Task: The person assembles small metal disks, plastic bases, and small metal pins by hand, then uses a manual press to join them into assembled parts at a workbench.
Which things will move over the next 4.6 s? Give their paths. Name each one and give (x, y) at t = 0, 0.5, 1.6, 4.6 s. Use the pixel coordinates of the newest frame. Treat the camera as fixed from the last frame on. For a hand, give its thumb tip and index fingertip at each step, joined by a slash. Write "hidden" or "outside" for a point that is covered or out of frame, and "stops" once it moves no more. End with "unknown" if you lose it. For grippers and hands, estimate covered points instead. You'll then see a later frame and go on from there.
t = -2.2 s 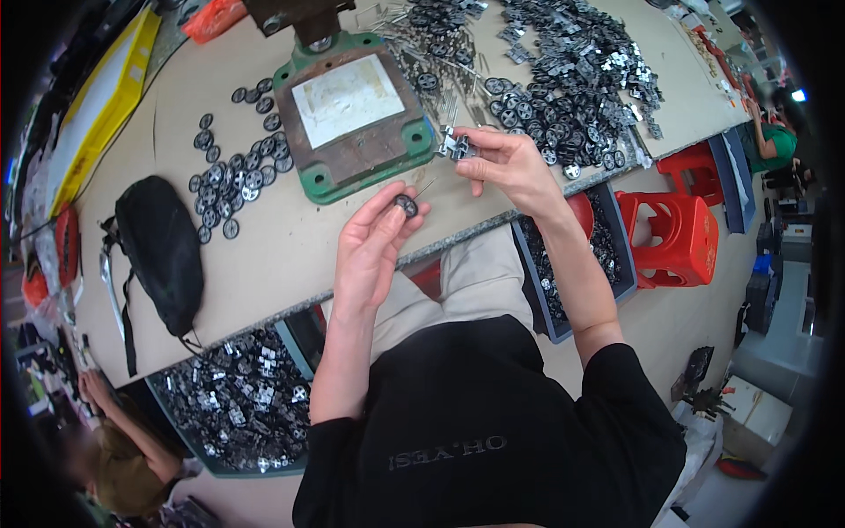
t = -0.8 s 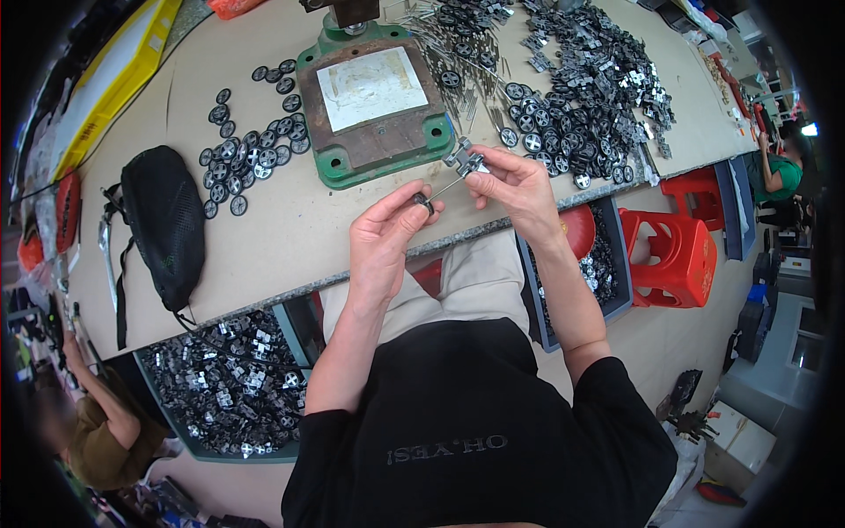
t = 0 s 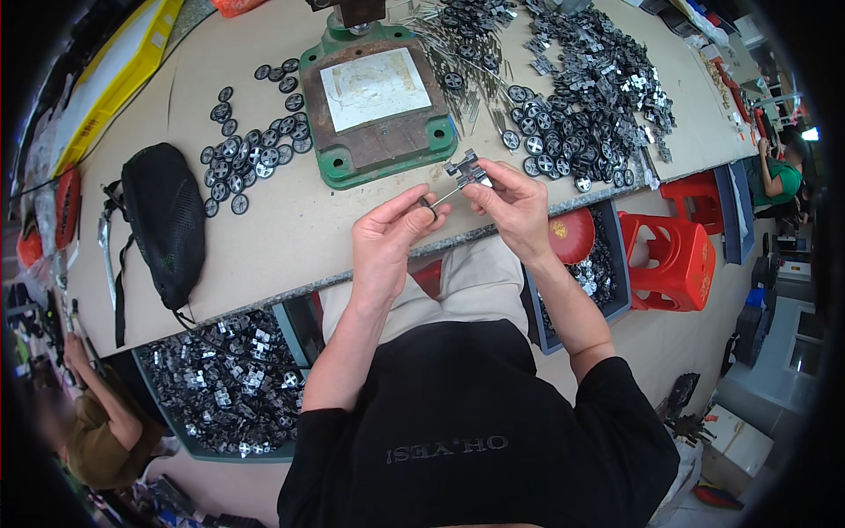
black and silver disk: (429, 207) (437, 203) (427, 201) (211, 292)
gray plastic base: (469, 172) (445, 188) (441, 187) (219, 293)
black and silver disk: hidden hidden (466, 168) (229, 296)
left hand: (420, 207)/(426, 186) (426, 203)/(434, 182) (421, 203)/(430, 183) (217, 306)/(210, 287)
right hand: (470, 189)/(469, 163) (455, 198)/(447, 177) (478, 178)/(474, 161) unknown

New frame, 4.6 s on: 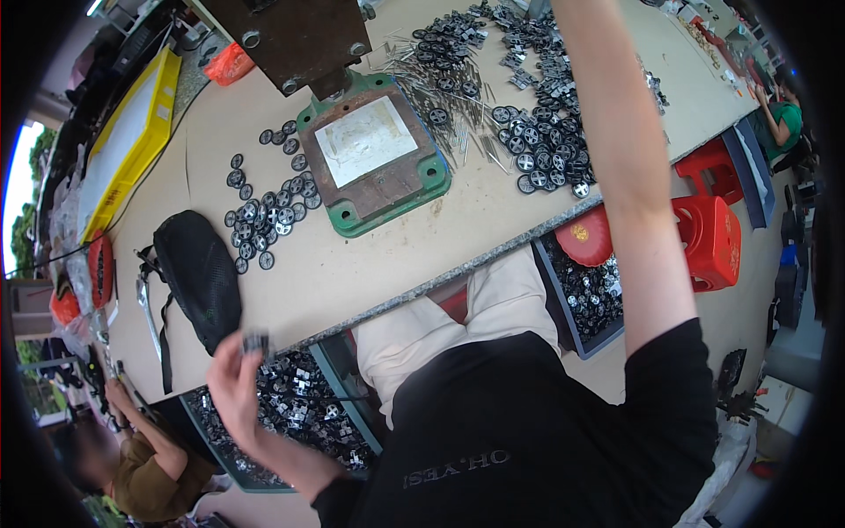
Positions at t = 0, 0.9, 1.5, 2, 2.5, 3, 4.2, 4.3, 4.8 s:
black and silver disk: (438, 116) (444, 86) (455, 85) hidden hidden hidden hidden hidden hidden
bunch of black disks: (444, 45) (444, 45) (444, 45) (444, 45) (434, 35) (427, 34) (524, 129) stops
left hand: (256, 356)/(247, 340) (296, 243)/(295, 235) (300, 243)/(300, 235) stops

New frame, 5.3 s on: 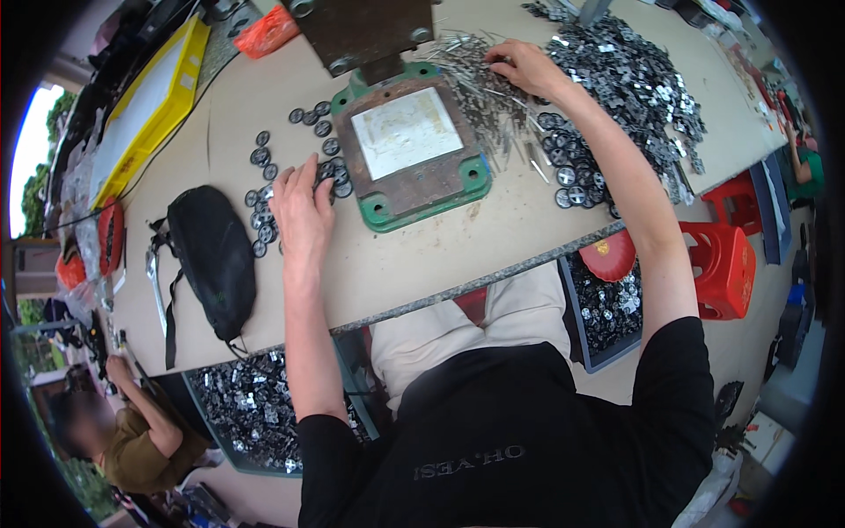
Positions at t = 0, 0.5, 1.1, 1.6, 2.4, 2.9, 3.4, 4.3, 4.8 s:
black and silver disk: hidden (306, 190) (436, 248) (442, 248) (446, 245) (452, 243) (454, 245) stops
thin metal pin: hidden hidden (486, 169) (445, 241) hidden hidden hidden (483, 243) (480, 239)
gray plastic base: hidden hidden hidden hidden hidden hidden (551, 65) (512, 231) (502, 215)
left hand: (320, 184)/(313, 164) (317, 193)/(305, 166) (427, 247)/(431, 222) (433, 246)/(438, 223) (441, 251)/(446, 222) (441, 243)/(448, 221) (446, 248)/(452, 223) (463, 256)/(456, 228) (453, 250)/(455, 228)
right hand: (495, 65)/(490, 56) (545, 146)/(550, 143) (501, 187)/(494, 174) (457, 235)/(448, 228) (464, 243)/(462, 236) (541, 106)/(536, 99) (544, 77)/(545, 67) (504, 210)/(498, 206) (510, 230)/(498, 184)

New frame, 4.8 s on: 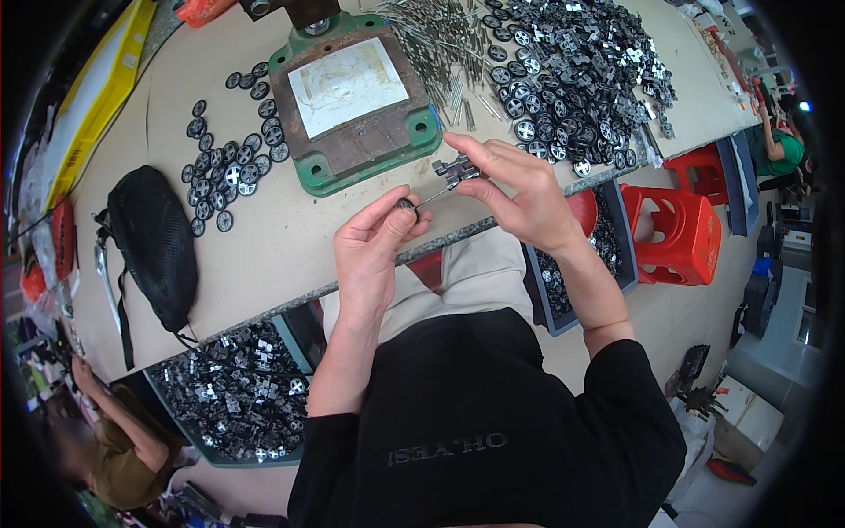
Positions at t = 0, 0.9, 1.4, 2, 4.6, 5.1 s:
black and silver disk: (408, 210) (407, 213) (409, 213) (407, 219) (349, 80) (348, 74)
gray plastic base: (457, 170) (424, 199) (425, 200) (423, 205) (337, 69) (338, 65)
black and silver disk: hidden (524, 153) (493, 164) (466, 166) (343, 55) (344, 55)
left hand: (403, 211)/(404, 187) (397, 213)/(404, 184) (402, 210)/(411, 187) (403, 215)/(409, 192) (343, 72)/(329, 62) (340, 73)/(327, 65)
right hand: (466, 187)/(452, 135) (533, 151)/(531, 127) (500, 163)/(497, 148) (476, 182)/(466, 154) unknown

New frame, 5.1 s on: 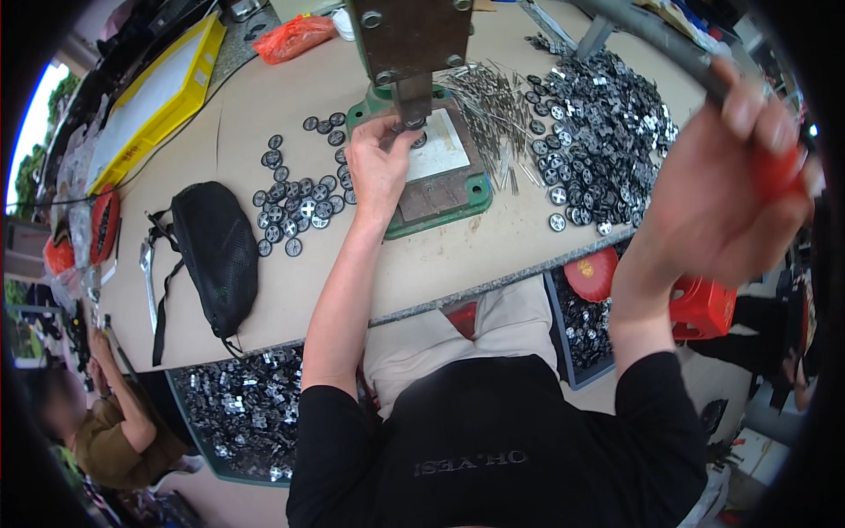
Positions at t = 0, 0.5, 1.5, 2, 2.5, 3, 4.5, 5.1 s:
black and silver disk: (417, 140) (289, 238) hidden hidden hidden hidden hidden hidden
gray plastic base: (409, 131) (304, 244) hidden hidden hidden hidden hidden hidden
black and silver disk: (415, 123) (319, 253) hidden hidden hidden hidden hidden hidden
black and silver disk: hidden hidden (319, 211) (401, 259) (429, 258) (442, 252) (448, 256) (450, 253)
thin metal pin: hidden hidden hidden hidden (505, 180) (474, 218) hidden hidden
gray plastic base: hidden hidden hidden hidden hidden hidden (574, 90) (546, 123)
left hand: (411, 138)/(399, 129) (298, 253)/(285, 228) (329, 216)/(316, 196) (410, 260)/(410, 239) (426, 258)/(431, 232) (438, 253)/(445, 228) stops

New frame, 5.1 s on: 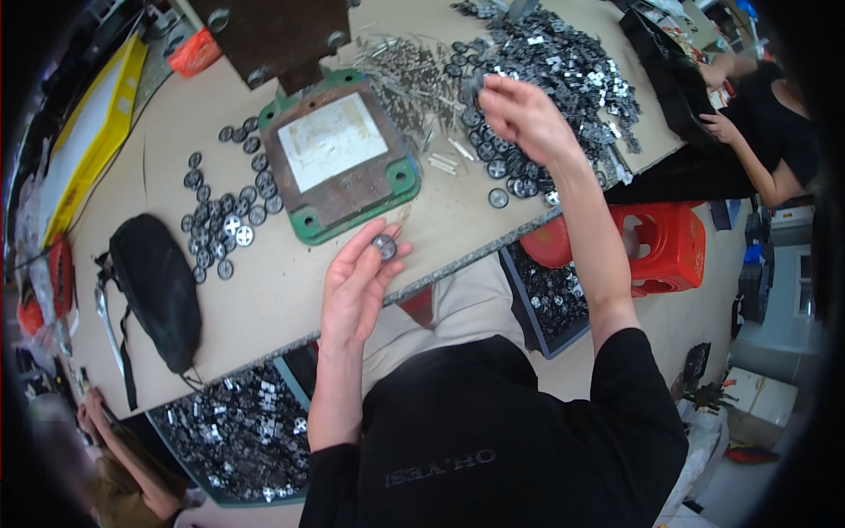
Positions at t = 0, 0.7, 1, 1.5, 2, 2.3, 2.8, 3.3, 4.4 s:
black and silver disk: (383, 247) (385, 252) (384, 255) (399, 258) (404, 257) (407, 259) (408, 258) (402, 259) (413, 260)
thin metal pin: hidden (411, 243) (411, 249) (420, 250) (422, 243) (421, 247) (423, 250) (418, 255) (444, 239)
gray plastic base: (475, 88) (442, 225) (438, 232) (439, 234) (433, 219) (430, 226) (434, 232) (436, 234) (426, 246)
left hand: (372, 249)/(381, 221) (389, 258)/(385, 227) (394, 260)/(388, 231) (399, 262)/(395, 236) (399, 258)/(401, 233) (401, 261)/(401, 236) (399, 261)/(403, 237) (407, 265)/(396, 236) (408, 261)/(417, 239)
right hand: (483, 97)/(471, 93) (453, 211)/(437, 190) (449, 218)/(428, 197) (442, 229)/(424, 197) (440, 236)/(433, 195) (438, 241)/(432, 202) (441, 245)/(437, 219) (441, 252)/(436, 239) (476, 214)/(471, 201)

